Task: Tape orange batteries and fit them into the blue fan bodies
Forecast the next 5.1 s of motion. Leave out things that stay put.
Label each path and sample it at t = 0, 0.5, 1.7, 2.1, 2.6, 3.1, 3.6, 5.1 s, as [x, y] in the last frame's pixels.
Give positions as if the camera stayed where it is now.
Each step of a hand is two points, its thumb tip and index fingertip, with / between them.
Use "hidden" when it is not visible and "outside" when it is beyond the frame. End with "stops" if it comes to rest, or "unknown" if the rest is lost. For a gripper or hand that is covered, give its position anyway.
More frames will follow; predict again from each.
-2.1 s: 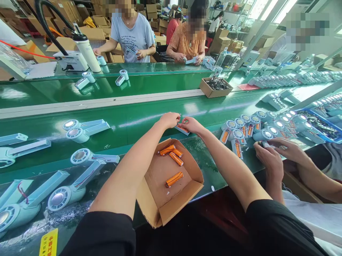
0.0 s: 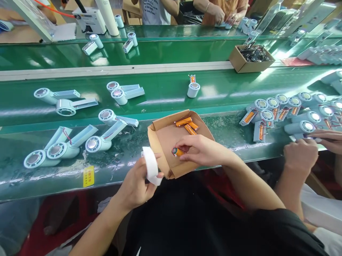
white tape roll: [150, 164] [156, 175] [159, 159] [141, 161] [118, 162] [118, 162] [118, 162] [138, 163]
orange battery: [179, 151] [182, 219] [226, 126] [229, 135] [242, 124] [177, 95] [176, 102] [211, 97]
light blue fan body: [126, 95] [126, 95] [126, 95] [126, 95] [155, 96] [167, 99] [170, 100] [202, 94]
left hand: [156, 172]/[162, 165] [163, 180]/[164, 182] [157, 167]/[168, 160] [123, 147]/[132, 133] [151, 104]/[155, 105] [162, 107]/[164, 105] [169, 96]/[169, 97] [133, 171]/[142, 169]
right hand: [177, 159]/[172, 153] [190, 243]/[168, 223] [225, 127]/[234, 117] [228, 132]/[240, 124] [233, 123]/[256, 110] [172, 96]/[174, 92] [176, 104]/[175, 104] [166, 197]/[181, 196]

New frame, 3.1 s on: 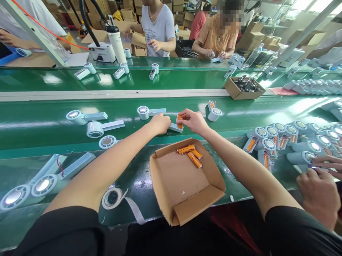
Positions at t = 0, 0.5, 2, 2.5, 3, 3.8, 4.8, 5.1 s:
white tape roll: [112, 198] [112, 198] [139, 206] [153, 219] [145, 208] [182, 214] [200, 199] [180, 215]
orange battery: [180, 121] [179, 127] [217, 124] stops
orange battery: [194, 160] [194, 160] [194, 160] [194, 160] [194, 159] [201, 195] [228, 185] [302, 157]
light blue fan body: [170, 125] [173, 125] [210, 121] stops
left hand: [165, 132]/[167, 129] [172, 121]/[171, 122] [132, 216]/[143, 212] [149, 225]/[156, 224] [139, 215]/[149, 221] [172, 216]/[176, 215] [199, 211]/[200, 207] [169, 226]/[179, 229]
right hand: [176, 123]/[177, 118] [179, 129]/[177, 128] outside [197, 254]/outside [195, 165]/[197, 158] [203, 203]/[196, 195] [214, 184]/[213, 169] [292, 160]/[292, 152]

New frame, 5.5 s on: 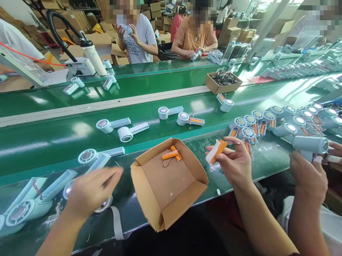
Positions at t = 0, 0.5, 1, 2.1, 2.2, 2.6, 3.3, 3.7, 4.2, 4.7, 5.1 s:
white tape roll: [104, 204] [104, 204] hidden hidden hidden hidden [125, 215] [134, 223] [115, 213] [144, 213] [153, 218]
orange battery: [217, 151] [220, 137] [177, 124] [180, 125] [182, 125] [192, 122] [213, 116] stops
orange battery: [170, 155] [170, 155] [170, 155] [170, 155] [170, 155] [170, 155] [170, 155] [170, 155] [168, 160] [163, 176] [163, 202]
light blue fan body: [168, 112] [166, 112] [167, 126] [175, 123] [177, 124] [180, 123] [204, 117] stops
left hand: [118, 177]/[127, 168] [163, 122]/[163, 118] [171, 126]/[169, 124] [175, 120]/[179, 119] [176, 119]/[179, 120] [179, 123]/[180, 114] [115, 226]/[126, 219] [132, 229]/[135, 229] [110, 218]/[119, 220] [138, 221]/[149, 216] [147, 222]/[153, 219]
right hand: [215, 156]/[222, 143] [216, 139]/[222, 126] [174, 125]/[172, 120] [175, 129]/[175, 127] [181, 126]/[177, 123] [184, 121]/[187, 124] [127, 254]/[140, 239] outside [166, 169]/[165, 168] [160, 180]/[156, 169] [162, 215]/[152, 194]

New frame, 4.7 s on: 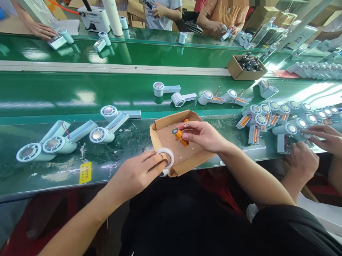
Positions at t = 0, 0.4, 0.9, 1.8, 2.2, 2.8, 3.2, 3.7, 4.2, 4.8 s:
white tape roll: [165, 158] [170, 163] [170, 161] hidden hidden hidden hidden hidden hidden [121, 156]
orange battery: [180, 136] [181, 153] [178, 151] [242, 131] [258, 140] [239, 110] [227, 93] [216, 99] [222, 99] [239, 101]
light blue fan body: [182, 99] [182, 99] [182, 99] [182, 99] [199, 94] [200, 96] [204, 100] [206, 99] [208, 98] [231, 98]
left hand: [157, 165]/[166, 163] [163, 168]/[167, 168] [164, 164]/[170, 163] [143, 137]/[153, 125] [201, 101]/[192, 100] [196, 101]/[195, 99] [200, 107]/[198, 105] [206, 99]/[203, 99] [212, 98]/[211, 95] [120, 164]/[124, 163]
right hand: [179, 137]/[173, 131] [179, 162]/[169, 149] [176, 163]/[173, 157] [237, 130]/[241, 120] [253, 139]/[258, 129] unknown

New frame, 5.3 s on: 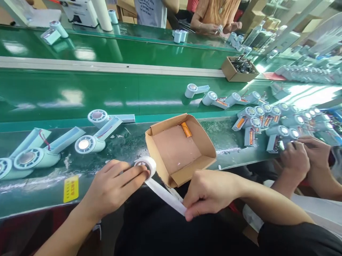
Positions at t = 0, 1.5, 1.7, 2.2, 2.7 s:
white tape roll: [145, 167] [171, 174] [175, 180] [184, 172] [160, 191]
orange battery: [186, 130] [187, 155] [188, 172] [207, 153] [264, 133]
left hand: [138, 174]/[148, 173] [162, 183]/[170, 184] [167, 185]/[171, 185] [185, 177]/[186, 181] [165, 200]/[169, 197]
right hand: [183, 207]/[199, 215] [186, 160]/[176, 153] [185, 176]/[177, 172] [203, 158]/[204, 143] [264, 135]/[277, 124]

